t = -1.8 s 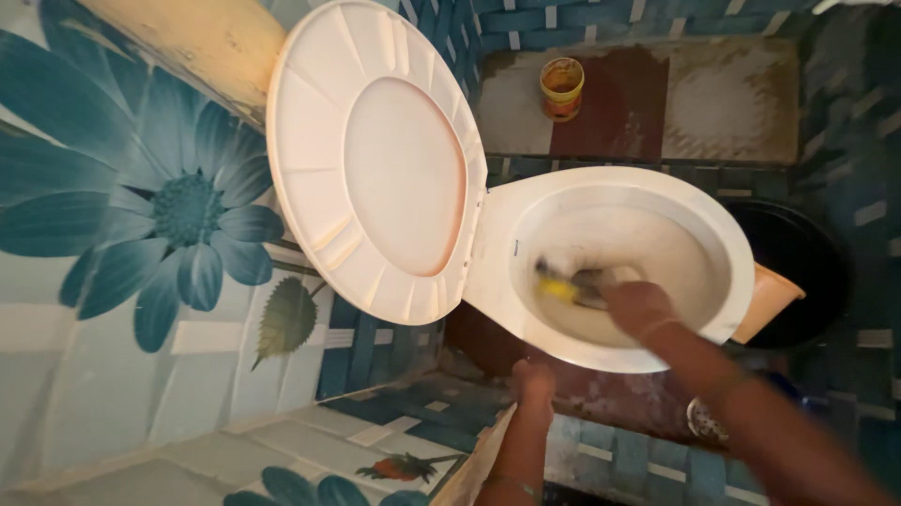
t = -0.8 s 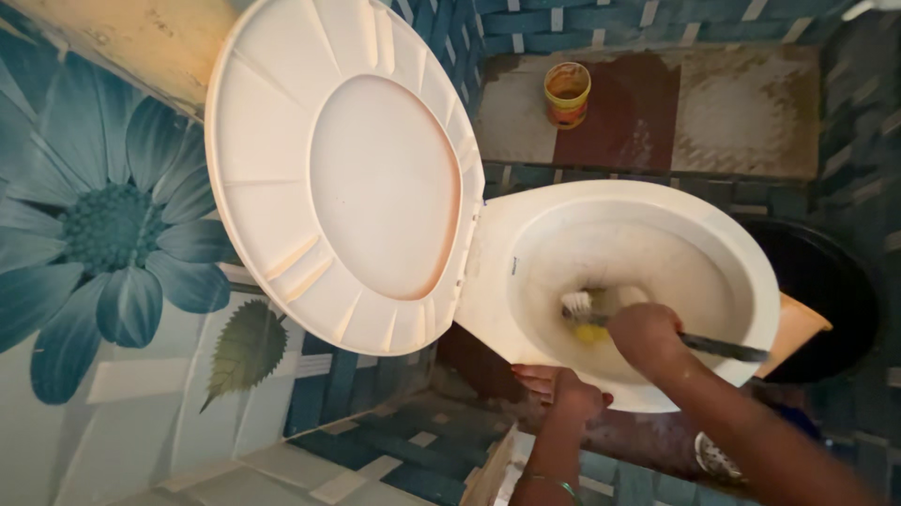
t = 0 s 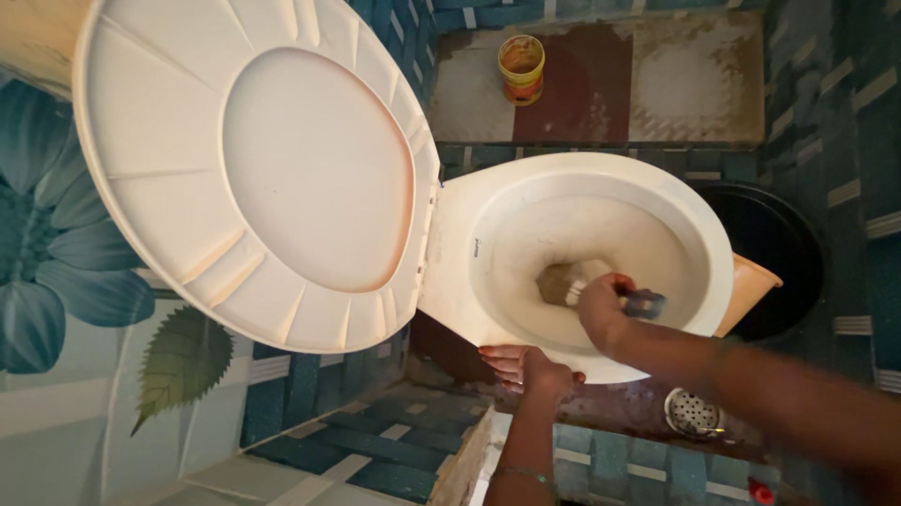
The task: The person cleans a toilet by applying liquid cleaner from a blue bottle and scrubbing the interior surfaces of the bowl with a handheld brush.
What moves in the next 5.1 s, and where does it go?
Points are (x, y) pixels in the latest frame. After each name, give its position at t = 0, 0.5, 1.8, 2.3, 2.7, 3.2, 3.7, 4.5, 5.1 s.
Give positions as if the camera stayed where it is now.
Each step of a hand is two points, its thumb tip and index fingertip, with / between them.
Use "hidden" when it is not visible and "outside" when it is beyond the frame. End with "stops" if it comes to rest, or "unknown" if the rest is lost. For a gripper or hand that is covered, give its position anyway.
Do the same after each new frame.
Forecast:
toilet brush with yellow and white bristles: (615, 295) (637, 297) (600, 320) (630, 299) (612, 286) (607, 302) (597, 319) (639, 275) (719, 257)
left hand: (582, 361)/(491, 355) (578, 357)/(485, 357) (584, 358)/(478, 351) (579, 335)/(481, 356) (575, 331)/(477, 357) (581, 345)/(485, 359) (562, 319)/(491, 357) (589, 336)/(475, 342) (584, 346)/(480, 344)
right hand: (621, 309)/(620, 300) (607, 298)/(603, 299) (574, 318)/(577, 317) (610, 294)/(603, 289) (622, 307)/(617, 281) (599, 287)/(594, 293) (570, 325)/(565, 304) (622, 272)/(618, 270) (727, 248)/(707, 247)

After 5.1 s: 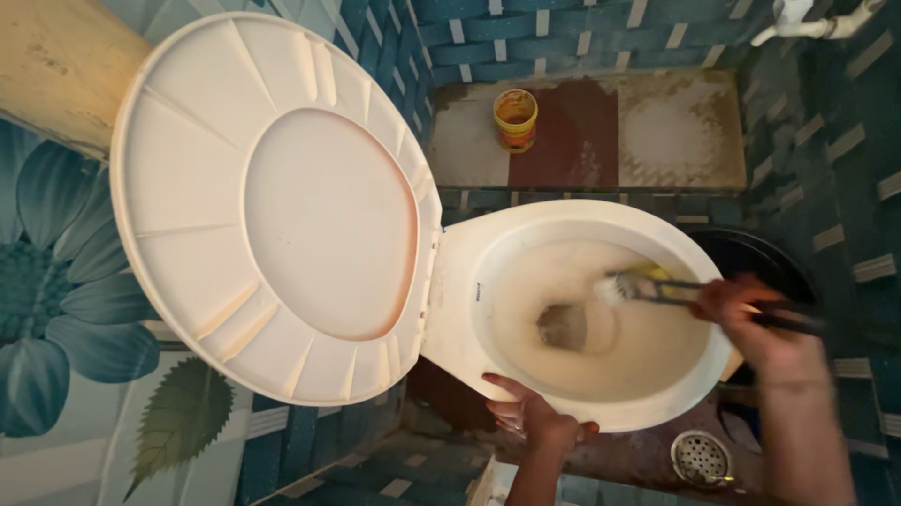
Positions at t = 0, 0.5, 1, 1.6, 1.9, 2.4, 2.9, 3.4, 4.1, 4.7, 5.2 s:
toilet brush with yellow and white bristles: (711, 299) (718, 313) (689, 347) (653, 358) (562, 356) (695, 349) (598, 381) (659, 381) (716, 248) (717, 260) (590, 305)
left hand: (588, 388)/(483, 387) (583, 367)/(487, 398) (579, 368)/(477, 395) (564, 364)/(479, 405) (586, 399)/(475, 392) (533, 416)/(464, 405) (543, 475)/(452, 437) (545, 473)/(466, 437) (530, 467)/(464, 436) (544, 469)/(469, 437) (529, 471)/(446, 438)
right hand: (717, 291)/(699, 290) (724, 303)/(712, 302) (695, 356)/(667, 340) (633, 365)/(635, 342) (572, 394)/(559, 337) (733, 370)/(672, 356) (640, 390)/(586, 374) (691, 385)/(647, 378) (699, 269)/(717, 260) (763, 319)/(743, 292) (604, 362)/(598, 337)

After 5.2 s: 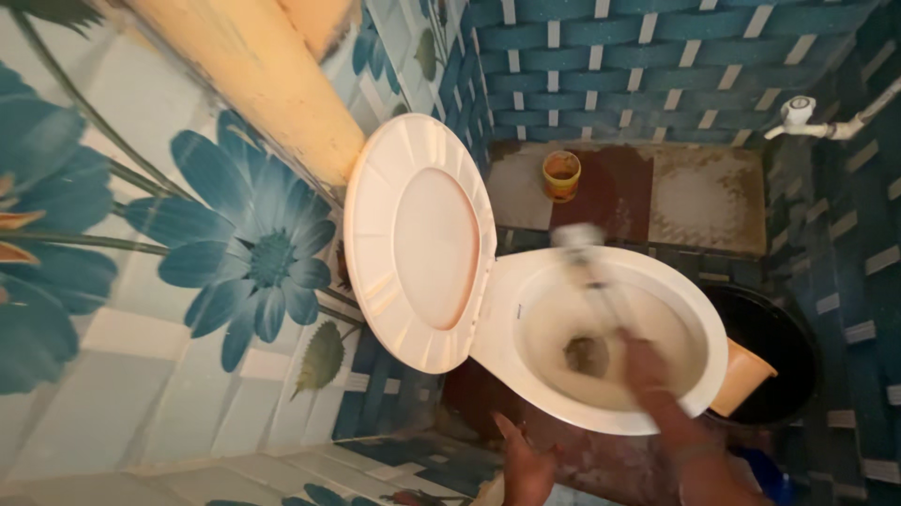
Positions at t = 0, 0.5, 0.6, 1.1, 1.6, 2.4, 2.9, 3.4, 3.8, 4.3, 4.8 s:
toilet brush with yellow and white bristles: (619, 320) (724, 403) (719, 386) (659, 274) (574, 371) (583, 409) (684, 445) (824, 375) (767, 366) (781, 405) (763, 354)
left hand: (563, 445)/(495, 415) (581, 448)/(523, 415) (576, 451)/(520, 416) (553, 447)/(495, 423) (551, 448)/(499, 418) (545, 463)/(497, 429) (565, 475)/(507, 430) (600, 477)/(546, 431) (627, 458)/(576, 421) (608, 455)/(570, 416) (554, 442)/(536, 426)
right hand: (629, 367)/(625, 348) (720, 406)/(727, 396) (728, 366)/(727, 361) (656, 267)/(643, 269) (551, 355)/(549, 356) (576, 392)/(581, 388) (653, 463)/(652, 424) (798, 387)/(777, 371) (804, 396)/(758, 369) (834, 457)/(791, 403) (783, 404)/(768, 342)

